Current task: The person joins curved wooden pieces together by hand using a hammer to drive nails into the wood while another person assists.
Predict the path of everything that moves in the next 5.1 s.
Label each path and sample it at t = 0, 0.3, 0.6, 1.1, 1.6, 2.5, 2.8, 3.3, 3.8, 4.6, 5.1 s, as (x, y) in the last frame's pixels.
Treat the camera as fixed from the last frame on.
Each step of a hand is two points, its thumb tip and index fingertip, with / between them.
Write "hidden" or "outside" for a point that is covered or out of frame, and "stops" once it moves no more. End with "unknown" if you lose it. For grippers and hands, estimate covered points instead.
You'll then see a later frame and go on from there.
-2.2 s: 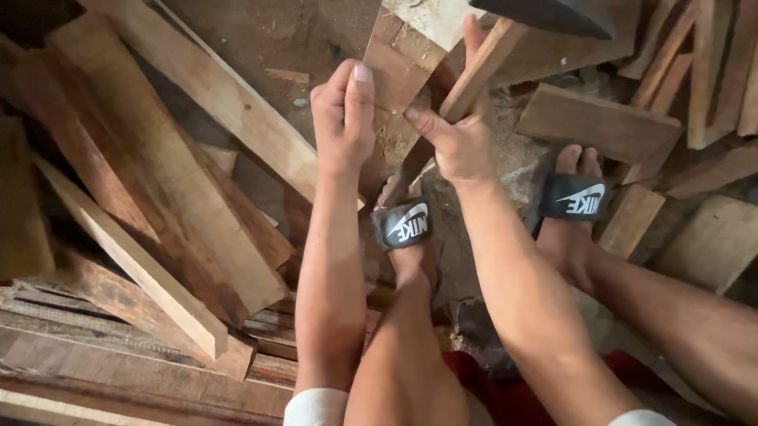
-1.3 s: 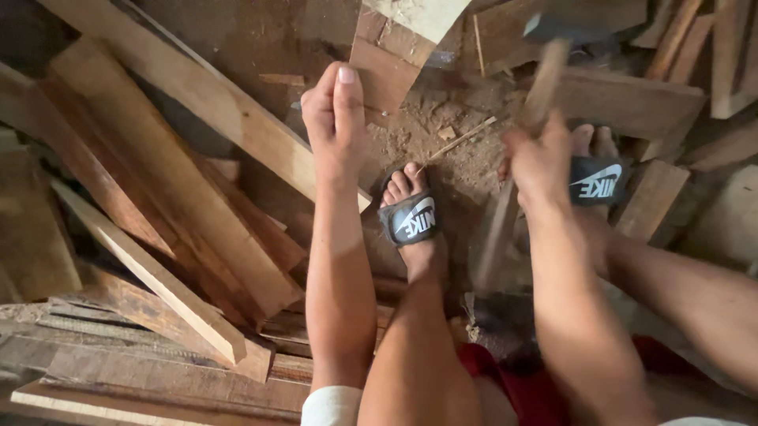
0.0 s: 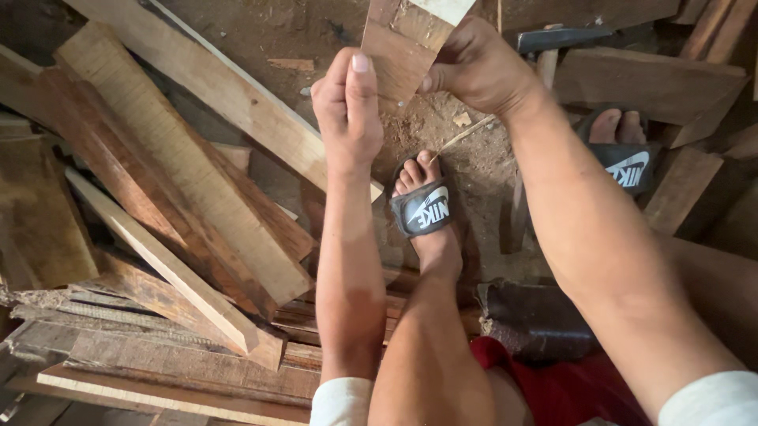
wooden-handled hammer: (545, 76) (545, 76) (545, 76) (545, 76) (545, 76) (563, 138) (688, 276) (568, 198) (578, 189) outside (701, 157)
curved plywood piece with end blocks: (415, 30) (414, 25) (416, 11) (417, 11) (425, 12) outside outside outside outside outside outside
left hand: (358, 60)/(372, 85) (357, 58)/(375, 81) (357, 54)/(373, 81) (352, 55)/(371, 77) (362, 50)/(382, 69) (370, 54)/(390, 68) (381, 50)/(395, 67) (387, 47)/(395, 67) (389, 44)/(395, 58) (379, 37)/(392, 53) (372, 34)/(381, 54)
right hand: (423, 89)/(401, 55) (422, 82)/(399, 48) (419, 81)/(397, 51) (419, 83)/(401, 45) (417, 86)/(400, 48) (562, 143)/(566, 103) (584, 246)/(608, 203) (539, 264)/(566, 201) (594, 253)/(598, 218) (651, 50)/(640, 12) (633, 187)/(654, 169)

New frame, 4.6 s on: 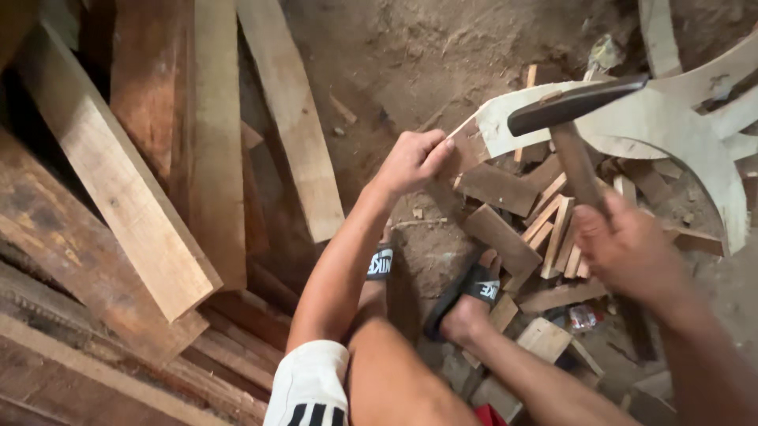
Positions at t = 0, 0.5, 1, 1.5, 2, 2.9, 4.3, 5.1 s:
wooden-handled hammer: (586, 189) (572, 261) (524, 249) (579, 301) (570, 276) (469, 232) (422, 299) (486, 259)
curved plywood piece with end blocks: (646, 118) (633, 107) (646, 105) (646, 106) (650, 103) (641, 105) (584, 107) (588, 110)
left hand: (450, 145)/(441, 156) (446, 141)/(433, 152) (449, 142)/(438, 149) (445, 141)/(433, 152) (442, 137)/(433, 144) (440, 139)/(431, 150) (431, 121)/(422, 142) (422, 141)/(415, 156)
right hand: (572, 212)/(560, 202) (536, 272)/(537, 272) (496, 263)/(511, 271) (546, 309)/(544, 292) (514, 283)/(514, 273) (466, 253)/(476, 263) (413, 281)/(412, 290) (463, 262)/(468, 262)

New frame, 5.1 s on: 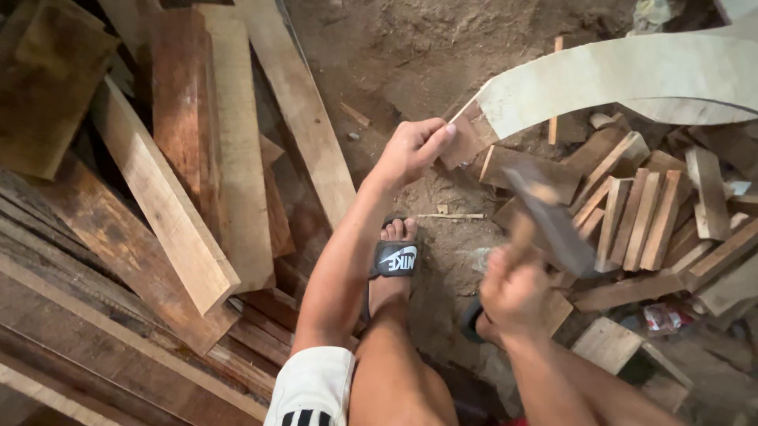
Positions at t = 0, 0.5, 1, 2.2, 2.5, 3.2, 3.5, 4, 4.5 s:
wooden-handled hammer: (525, 243) (488, 251) (538, 214) (538, 214) (538, 214) (538, 214) (538, 214) (509, 258) (566, 237)
curved plywood piece with end blocks: (634, 66) (572, 50) (554, 72) (748, 49) (756, 44) (683, 66) (696, 64) (737, 62) (727, 72)
left hand: (449, 129)/(445, 145) (426, 124)/(430, 140) (459, 113)/(444, 129) (390, 212)/(396, 199) (422, 215)/(427, 213) (507, 146)/(508, 136) (494, 147)/(505, 135) (479, 155)/(499, 138) (483, 167)/(504, 150)
right hand: (500, 248)/(509, 248) (484, 241)/(473, 260) (459, 143)/(453, 126) (500, 126)/(496, 123) (498, 129)/(489, 131) (495, 142)/(490, 136) (491, 187)/(501, 181) (485, 272)/(488, 258) (551, 286)/(569, 248)

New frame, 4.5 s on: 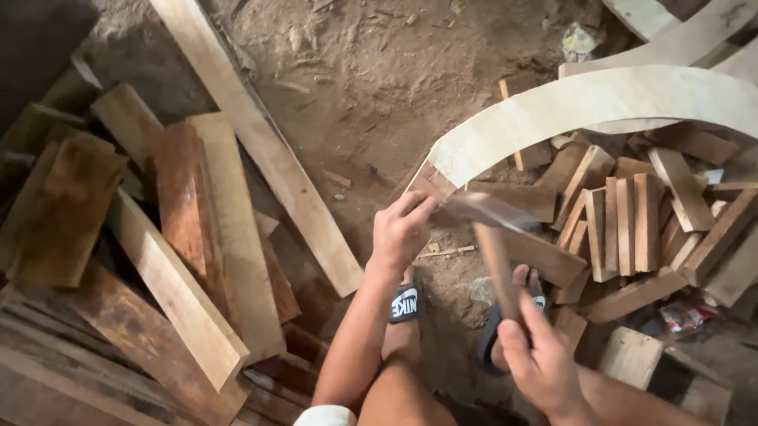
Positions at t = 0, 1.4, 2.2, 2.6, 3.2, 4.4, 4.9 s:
wooden-handled hammer: (502, 275) (497, 256) (622, 370) (562, 382) (540, 283) (486, 286) (478, 261)
curved plywood piece with end blocks: (610, 95) (616, 98) (593, 97) (596, 99) (611, 115) (637, 46) (556, 51)
left hand: (423, 215)/(435, 198) (409, 181)/(408, 193) (405, 190)/(408, 200) (405, 188)/(406, 203) (404, 183)/(403, 197) (398, 175)/(382, 181) (342, 189)/(341, 198)
right hand: (506, 323)/(518, 280) (505, 298)/(514, 271) (556, 401)/(528, 365) (541, 363)/(521, 369) (512, 321)/(499, 322) (492, 262)/(499, 259) outside/(745, 68)

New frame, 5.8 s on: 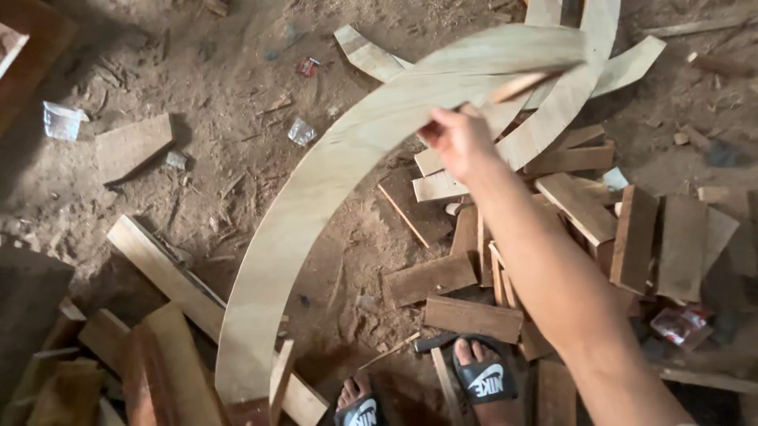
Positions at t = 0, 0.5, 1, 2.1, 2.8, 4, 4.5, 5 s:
curved plywood piece with end blocks: (343, 154) (324, 141) (300, 173) (299, 206) (358, 269) (307, 299) (271, 288) (254, 275)
long pale wooden plank: (201, 305) (201, 305) (201, 305) (201, 305) (212, 342) outside stops
short brown wood block: (474, 318) (474, 318) (474, 318) (474, 318) (474, 318) (474, 318) (474, 318) (458, 365)
right hand: (436, 108)/(436, 100) (365, 130)/(376, 115) (343, 159)/(352, 144) (418, 120)/(405, 118) (355, 253)/(355, 248) outside/(371, 417) (445, 388)/(452, 337) (471, 375)/(471, 348)

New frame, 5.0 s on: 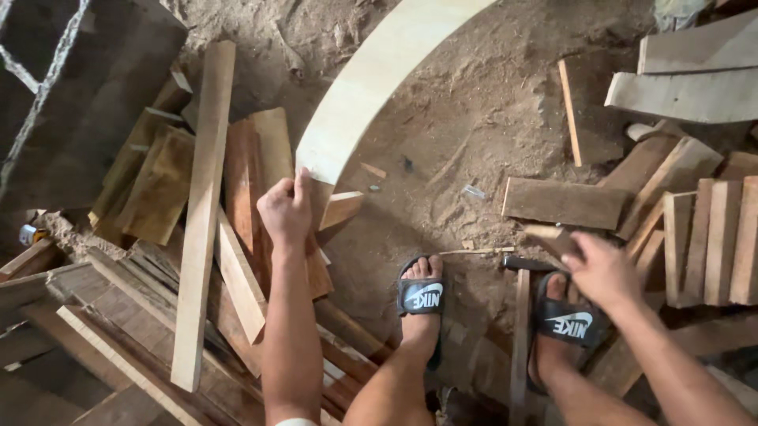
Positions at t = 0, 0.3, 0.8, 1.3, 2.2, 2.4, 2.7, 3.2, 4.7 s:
curved plywood piece with end blocks: (385, 65) (410, 60) (413, 56) (399, 69) (408, 57) (404, 57) (399, 60) (394, 68) (401, 69)
short brown wood block: (554, 243) (452, 194) (354, 170) (352, 148) (386, 138) (387, 132) (385, 135) (397, 127) (386, 142)
left hand: (303, 170)/(299, 194) (309, 188)/(306, 204) (312, 192)/(304, 213) (312, 188)/(306, 203) (317, 180)/(309, 204) stops
right hand: (564, 257)/(573, 233) (460, 209)/(453, 194) (394, 175)/(374, 161) (385, 162)/(362, 156) (382, 153)/(359, 140) (379, 145)/(355, 131) (377, 145)/(356, 131) (390, 159)/(358, 126) (396, 166)/(387, 163)

